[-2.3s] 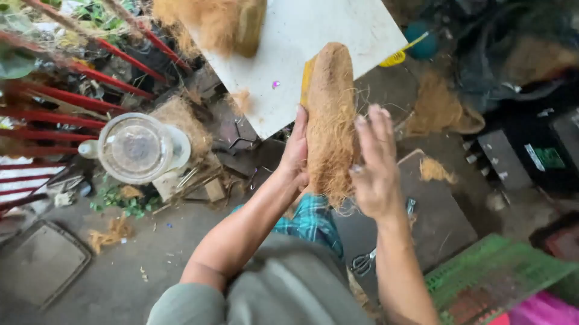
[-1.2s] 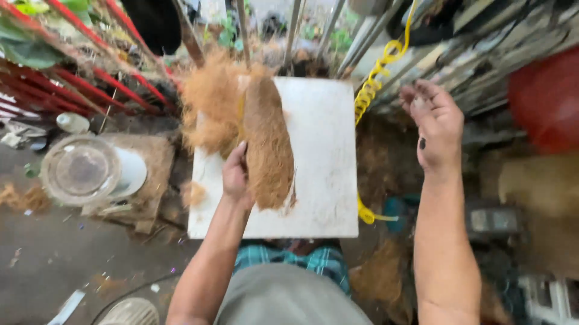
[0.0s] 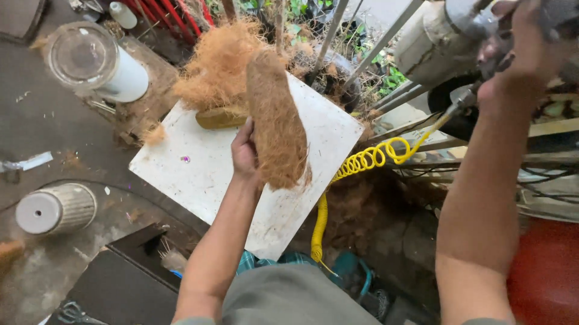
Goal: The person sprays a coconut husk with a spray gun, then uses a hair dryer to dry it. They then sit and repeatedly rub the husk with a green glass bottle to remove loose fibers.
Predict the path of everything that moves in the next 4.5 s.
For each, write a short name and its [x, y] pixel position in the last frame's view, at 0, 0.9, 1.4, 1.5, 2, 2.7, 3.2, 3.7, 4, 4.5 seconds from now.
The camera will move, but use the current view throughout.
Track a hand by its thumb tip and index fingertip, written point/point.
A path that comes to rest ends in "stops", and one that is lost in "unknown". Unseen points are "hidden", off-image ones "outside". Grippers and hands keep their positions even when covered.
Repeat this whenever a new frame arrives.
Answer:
coconut-fiber-covered shoe form: [276, 120] [326, 84] [327, 86] [326, 86] [327, 90] [313, 83] [309, 88] [310, 94] [315, 97] [328, 100]
metal spray gun with canister: [470, 36] [374, 177] [376, 172] [378, 171] [377, 165] [366, 172] [365, 174] [370, 177] [365, 178] [372, 165]
left hand: [252, 118]/[270, 114] [309, 82]/[317, 82] [310, 82]/[320, 80] [310, 83]/[321, 80] [316, 88]/[322, 82] [312, 85]/[292, 83] [299, 86]/[301, 84] [294, 91]/[304, 88] [301, 94]/[306, 95] [314, 92]/[325, 92]
right hand: [519, 7]/[509, 19] [378, 188]/[380, 179] [380, 180]/[379, 183] [383, 176]/[381, 184] [382, 168]/[380, 179] [365, 177]/[367, 175] [365, 181]/[367, 177] [375, 186]/[374, 189] [374, 185]/[370, 182] [375, 170]/[373, 165]

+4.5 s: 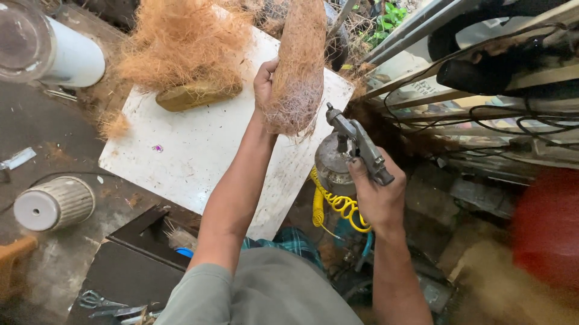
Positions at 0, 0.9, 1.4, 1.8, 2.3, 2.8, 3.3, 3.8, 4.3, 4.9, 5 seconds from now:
coconut-fiber-covered shoe form: [299, 67] [298, 60] [293, 55] [280, 60] [277, 68] [279, 72] [286, 80] [288, 91] [286, 98] [288, 104] [286, 106]
metal spray gun with canister: [350, 152] [348, 150] [352, 149] [342, 164] [340, 168] [334, 174] [336, 167] [349, 147] [354, 140] [364, 135] [386, 119]
left hand: [280, 60]/[293, 57] [280, 53]/[270, 40] [285, 59]/[268, 47] [269, 62]/[252, 58] [254, 65]/[261, 68] [266, 72]/[275, 69] [273, 87]/[278, 78] [281, 91]/[282, 87] [285, 94]/[283, 99] [271, 89]/[276, 97] [272, 92]/[280, 97]
right hand: [353, 159]/[353, 150] [350, 153]/[351, 148] [351, 155]/[355, 146] [340, 169]/[345, 164] [341, 174]/[348, 162] [339, 181]/[338, 173] [342, 174]/[343, 168] [357, 150]/[354, 153] [366, 143]/[360, 145] [378, 137]/[373, 141] [406, 115]/[406, 117]

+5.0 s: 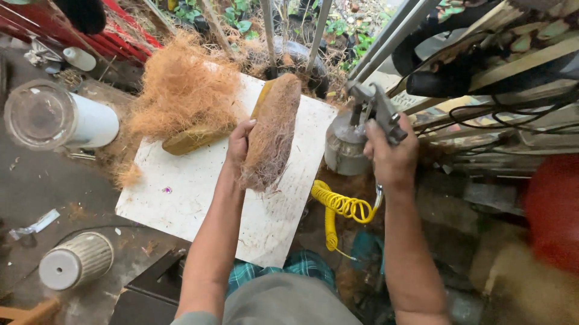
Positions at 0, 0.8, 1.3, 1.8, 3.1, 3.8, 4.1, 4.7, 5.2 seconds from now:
coconut-fiber-covered shoe form: [272, 132] [237, 173] [219, 184] [226, 177] [237, 188] [224, 196] [204, 194] [180, 202] [184, 193]
metal spray gun with canister: [360, 129] outside outside outside outside stops
black hair dryer: [441, 84] hidden hidden hidden [436, 74] [542, 61] [497, 115] [275, 223] [267, 221]
left hand: [258, 122]/[266, 125] [213, 172]/[224, 167] [197, 173]/[217, 165] [195, 166]/[221, 155] [204, 181]/[230, 167] [187, 191]/[215, 174] [166, 191]/[201, 170] [148, 195]/[180, 180] [142, 191]/[181, 170]
right hand: [370, 120]/[371, 123] outside outside outside [475, 57]/[473, 48] [562, 67]/[563, 59] [468, 141]/[474, 138] [246, 298]/[252, 274] [250, 292]/[254, 281]

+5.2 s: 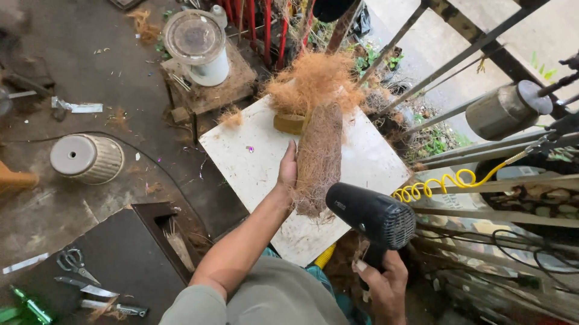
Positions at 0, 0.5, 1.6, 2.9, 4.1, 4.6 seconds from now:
coconut-fiber-covered shoe form: [318, 160] [327, 159] [329, 156] [327, 149] [324, 152] [322, 151]
black hair dryer: [373, 219] [373, 222] [379, 233] [381, 235] [385, 232] [384, 230]
left hand: [293, 139]/[327, 143] [309, 141]/[333, 144] [308, 136]/[340, 145] [308, 127]/[340, 133] [306, 133]/[329, 130] [300, 133]/[316, 129]
right hand: [356, 262]/[357, 256] [358, 266]/[357, 259] [358, 280]/[358, 267] [358, 278]/[363, 270] [360, 276]/[367, 263] [354, 275]/[364, 261]

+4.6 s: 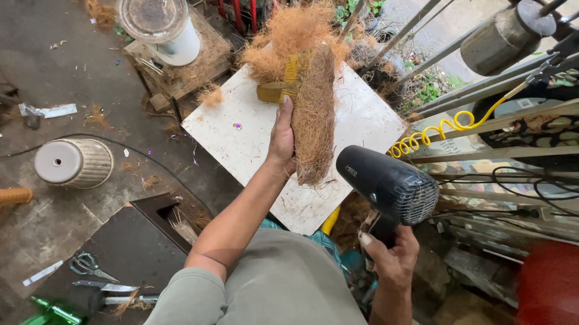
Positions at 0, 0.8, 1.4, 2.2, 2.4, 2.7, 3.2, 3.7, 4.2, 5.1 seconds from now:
coconut-fiber-covered shoe form: [313, 115] [304, 114] [312, 117] [330, 135] [338, 142] [355, 159] [361, 179] [345, 167] [297, 152] [280, 131]
black hair dryer: [388, 187] [395, 193] [394, 190] [413, 191] [431, 186] [443, 199] [447, 217] [453, 228] [403, 209] [379, 211]
left hand: [287, 98]/[303, 91] [279, 96]/[320, 99] [292, 99]/[332, 102] [316, 113]/[339, 112] [321, 122]/[347, 124] [335, 141]/[365, 142] [339, 160]/[368, 155] [328, 168]/[325, 156] [283, 147]/[275, 151] [252, 116]/[269, 121]
right hand: [363, 235]/[371, 220] [369, 246]/[376, 220] [371, 243]/[378, 217] [394, 242]/[399, 220] [416, 243]/[416, 230] [440, 253]/[437, 236] [454, 268]/[446, 253] [455, 279]/[451, 265] [400, 261]/[399, 247] [350, 262]/[361, 240]

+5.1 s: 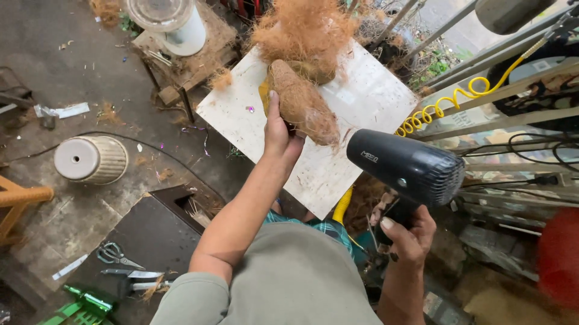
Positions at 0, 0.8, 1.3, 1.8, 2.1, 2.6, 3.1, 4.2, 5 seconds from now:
coconut-fiber-covered shoe form: [300, 102] [314, 107] [340, 113] [372, 123] [379, 122] [381, 114] [392, 112] [386, 112] [376, 112]
black hair dryer: [406, 169] [435, 171] [439, 169] [469, 159] [465, 165] [471, 176] [487, 178] [496, 172] [507, 168]
left hand: [274, 88]/[288, 95] [294, 85]/[326, 82] [323, 95]/[345, 91] [349, 112]/[379, 101] [359, 103]/[386, 95] [362, 96]/[385, 88] [373, 95]/[394, 88] [374, 97]/[379, 93] [388, 97]/[334, 108]
right hand: [380, 220]/[389, 199] [409, 222]/[409, 202] [418, 222]/[417, 203] [446, 213]/[449, 192] [452, 219]/[449, 199] [469, 228]/[463, 213] [484, 229]/[476, 213] [484, 223]/[480, 208] [486, 220]/[485, 209]

